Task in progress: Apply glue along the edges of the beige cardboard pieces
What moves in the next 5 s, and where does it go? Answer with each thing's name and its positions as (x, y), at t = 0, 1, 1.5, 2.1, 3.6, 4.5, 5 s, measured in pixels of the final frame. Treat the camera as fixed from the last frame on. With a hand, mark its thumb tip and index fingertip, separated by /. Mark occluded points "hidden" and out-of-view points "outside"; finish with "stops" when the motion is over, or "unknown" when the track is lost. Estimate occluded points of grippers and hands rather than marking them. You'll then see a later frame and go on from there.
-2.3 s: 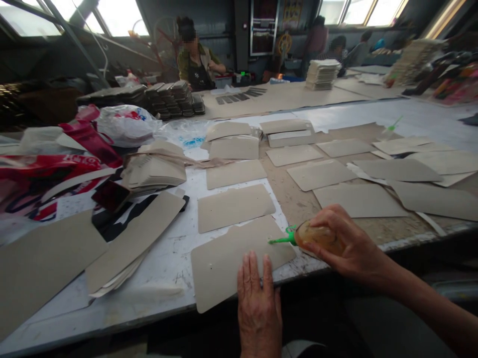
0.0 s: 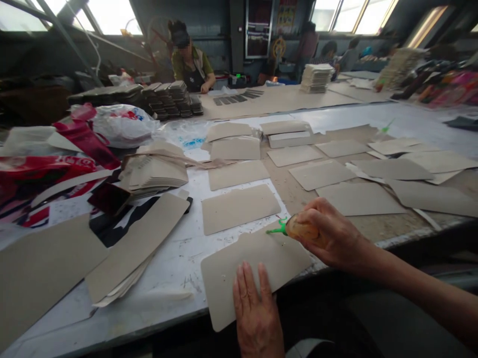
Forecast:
glue bottle with green nozzle: (305, 230) (265, 243) (239, 248) (328, 227) (381, 223) (409, 227) (399, 226)
beige tabbed cardboard piece: (252, 271) (247, 272) (249, 277) (260, 283) (234, 261) (234, 261) (203, 275)
beige tabbed cardboard piece: (240, 208) (240, 208) (240, 208) (240, 208) (242, 206) (315, 230) (311, 231)
left hand: (265, 293)/(262, 267) (261, 297)/(260, 269) (261, 295)/(261, 269) (246, 311)/(254, 283) (245, 217)/(244, 209) (301, 280)/(300, 260) (200, 300)/(209, 282)
right hand: (299, 235)/(299, 226) (262, 248)/(260, 242) (232, 247)/(241, 233) (326, 217)/(320, 213) (384, 209)/(370, 212) (409, 216)/(400, 215) unknown

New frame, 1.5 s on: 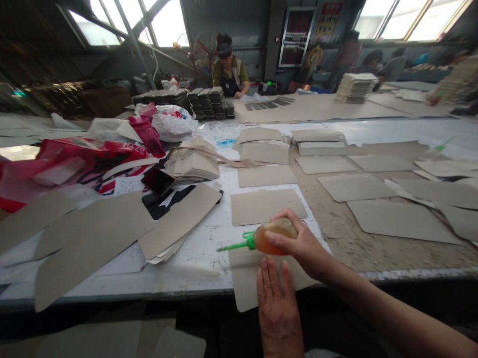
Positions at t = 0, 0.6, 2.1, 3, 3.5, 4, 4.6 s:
glue bottle with green nozzle: (272, 238) (362, 236) (426, 242) (462, 253) (450, 250) (437, 247) (431, 242)
beige tabbed cardboard piece: (270, 271) (284, 277) (271, 245) (271, 245) (233, 256) (250, 207) (274, 192)
beige tabbed cardboard piece: (267, 206) (267, 206) (268, 204) (344, 239) (340, 240) stops
left hand: (281, 291)/(283, 266) (266, 300)/(277, 276) (270, 216)/(269, 208) (326, 284)/(327, 264) (224, 280)/(234, 266) (235, 226)/(238, 217) (282, 195)/(283, 187)
right hand: (266, 235)/(273, 226) (361, 225)/(354, 221) (432, 228)/(412, 230) (464, 241)/(451, 239) unknown

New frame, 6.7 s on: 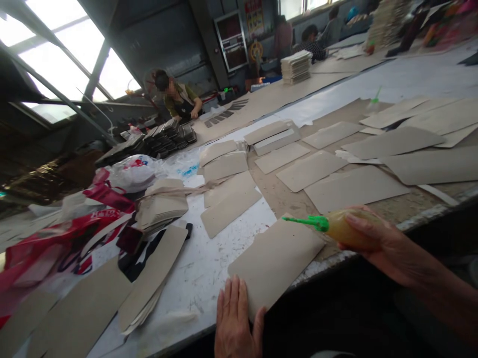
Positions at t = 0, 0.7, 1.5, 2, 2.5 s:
glue bottle with green nozzle: (348, 229) (280, 260) (266, 265) (265, 274) (257, 272)
beige tabbed cardboard piece: (275, 262) (260, 258) stops
left hand: (253, 302)/(243, 279) (264, 311)/(266, 291) stops
right hand: (345, 219)/(346, 214) (277, 263)/(277, 248) (266, 270)/(260, 260) (267, 279)/(258, 271) (260, 276)/(249, 273)

